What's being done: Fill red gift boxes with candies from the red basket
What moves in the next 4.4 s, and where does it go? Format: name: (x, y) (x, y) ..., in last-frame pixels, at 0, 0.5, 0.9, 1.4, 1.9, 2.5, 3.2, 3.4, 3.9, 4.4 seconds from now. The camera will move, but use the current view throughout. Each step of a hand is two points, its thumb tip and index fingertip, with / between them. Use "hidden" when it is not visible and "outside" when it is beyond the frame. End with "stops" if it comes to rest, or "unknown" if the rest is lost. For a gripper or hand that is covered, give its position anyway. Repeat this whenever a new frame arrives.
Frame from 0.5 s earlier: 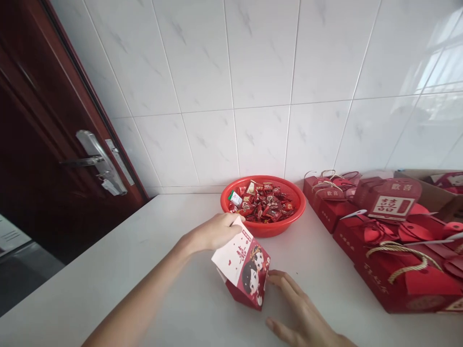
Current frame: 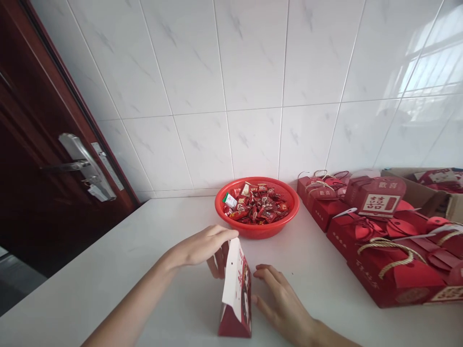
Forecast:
red and white gift box with cartoon couple: (236, 291) (233, 286) (240, 269) (241, 265) stops
left hand: (244, 234)/(233, 257) (232, 234)/(220, 258) (230, 237)/(225, 241) (243, 231)/(231, 249) (264, 206)/(265, 209) (259, 212)/(264, 205) (259, 194)/(254, 200) (263, 198)/(260, 204) (263, 226)/(263, 220) (258, 226)/(260, 221)
right hand: (253, 298)/(251, 279) (252, 298)/(248, 291) (261, 262)/(255, 273) (259, 260)/(254, 272) (265, 255)/(258, 255) (267, 258)/(259, 255) (270, 193)/(268, 188) (269, 193)/(267, 189) (271, 193)/(269, 194) (271, 192)/(269, 194)

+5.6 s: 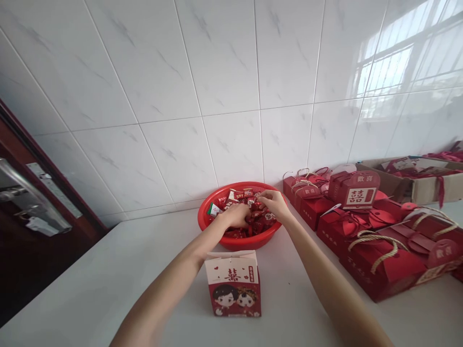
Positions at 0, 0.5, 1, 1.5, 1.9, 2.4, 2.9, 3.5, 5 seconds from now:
left hand: (246, 227)/(244, 226) (250, 207)/(235, 211) (249, 205)/(243, 211) (250, 210)/(249, 213) (253, 222)/(253, 219) (242, 195)/(243, 202) (240, 193)/(246, 191) (245, 200)/(249, 185) (248, 192)/(232, 203)
right hand: (259, 199)/(258, 200) (252, 202)/(253, 201) (248, 203)/(251, 202) (252, 196)/(258, 198) (255, 193)/(259, 193) (254, 192)/(261, 194) (254, 192)/(261, 195) (252, 195)/(254, 198) (256, 195)/(259, 195)

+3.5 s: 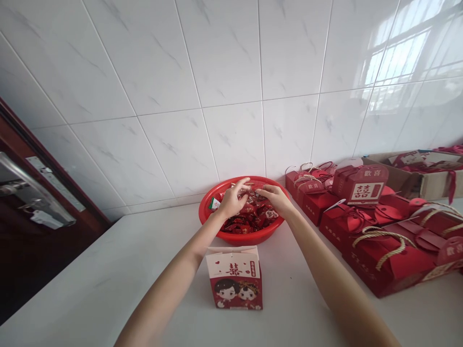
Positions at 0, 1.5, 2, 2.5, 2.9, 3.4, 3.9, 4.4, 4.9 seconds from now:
square red snack packet with gold lettering: hidden hidden hidden hidden hidden (268, 217) (247, 249) (248, 261) (252, 263)
long dark red candy packet: hidden hidden hidden hidden hidden hidden (266, 228) (262, 235) (268, 237)
left hand: (246, 195)/(251, 180) (250, 187)/(233, 198) (250, 196)/(240, 204) (246, 216)/(244, 215) (232, 193)/(234, 198) (222, 194)/(227, 202) (224, 201)/(220, 180) (229, 211)/(222, 196) (225, 205)/(225, 194)
right hand: (253, 190)/(256, 193) (257, 189)/(260, 190) (258, 191)/(260, 190) (261, 190)/(262, 188) (261, 190)/(261, 189) (256, 191)/(256, 190) (243, 205)/(239, 195) (235, 214)/(241, 213) (239, 212)/(246, 213)

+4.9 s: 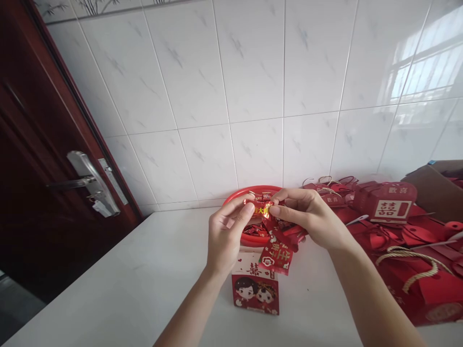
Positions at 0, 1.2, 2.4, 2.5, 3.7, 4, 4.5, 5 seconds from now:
small red and gold wrapped candy: (263, 209) (258, 210) (253, 212) (253, 212) (260, 205) (260, 207) stops
square red snack packet with gold lettering: (276, 256) (273, 251) (264, 243) (264, 243) outside stops
long dark red candy packet: (292, 235) (289, 233) (279, 238) (279, 238) (299, 327) stops
left hand: (255, 205)/(254, 196) (252, 207)/(251, 205) (247, 209)/(250, 207) (248, 210)/(251, 208) (261, 209)/(262, 202) (254, 204)/(263, 209) (254, 206)/(256, 225) (254, 205)/(253, 229)
right hand: (269, 210)/(272, 214) (267, 212)/(271, 213) (261, 213)/(256, 215) (261, 212)/(257, 215) (263, 201)/(265, 206) (267, 199)/(268, 207) stops

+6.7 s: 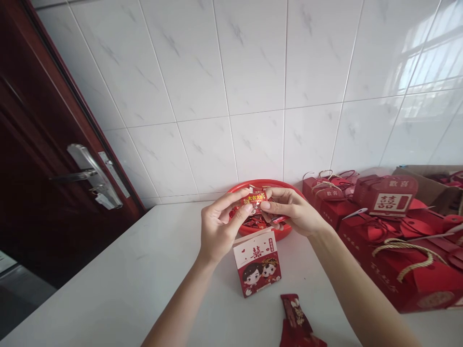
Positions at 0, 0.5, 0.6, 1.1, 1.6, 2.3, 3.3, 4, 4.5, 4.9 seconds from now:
right hand: (260, 206)/(269, 208) (261, 209)/(271, 213) (261, 209)/(270, 213) (256, 210)/(265, 211) (256, 212)/(270, 212) (257, 213)/(268, 213) (257, 214)/(268, 211) (260, 197)/(270, 213) (268, 209)/(270, 204) (275, 198)/(273, 194)

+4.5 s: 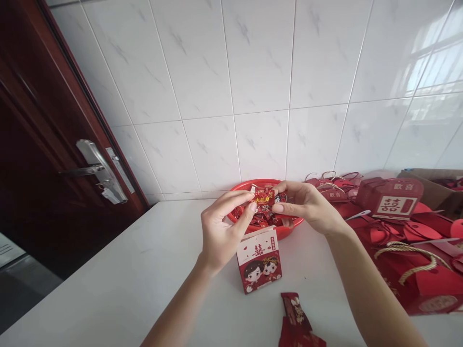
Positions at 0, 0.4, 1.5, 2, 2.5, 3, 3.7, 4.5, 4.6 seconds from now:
red and white gift box with cartoon couple: (259, 260) (259, 260) (262, 258) (253, 270) (238, 275) (245, 264) stops
small red and gold wrapped candy: (264, 200) (263, 204) (269, 203) (260, 229) (249, 236) (245, 241) (246, 250) hidden hidden
left hand: (254, 205)/(256, 197) (254, 202)/(252, 190) (252, 236)/(254, 237) (241, 245)/(243, 243) (227, 243)/(230, 250) (238, 258)/(241, 232) (240, 254)/(238, 227) (238, 256)/(234, 229) (240, 257)/(236, 231)
right hand: (272, 207)/(273, 202) (279, 197)/(277, 192) (274, 197)/(275, 203) (263, 225)/(262, 226) (254, 231)/(252, 236) (249, 237)/(248, 244) (246, 236)/(233, 231) (290, 299)/(305, 300) (288, 307)/(300, 301)

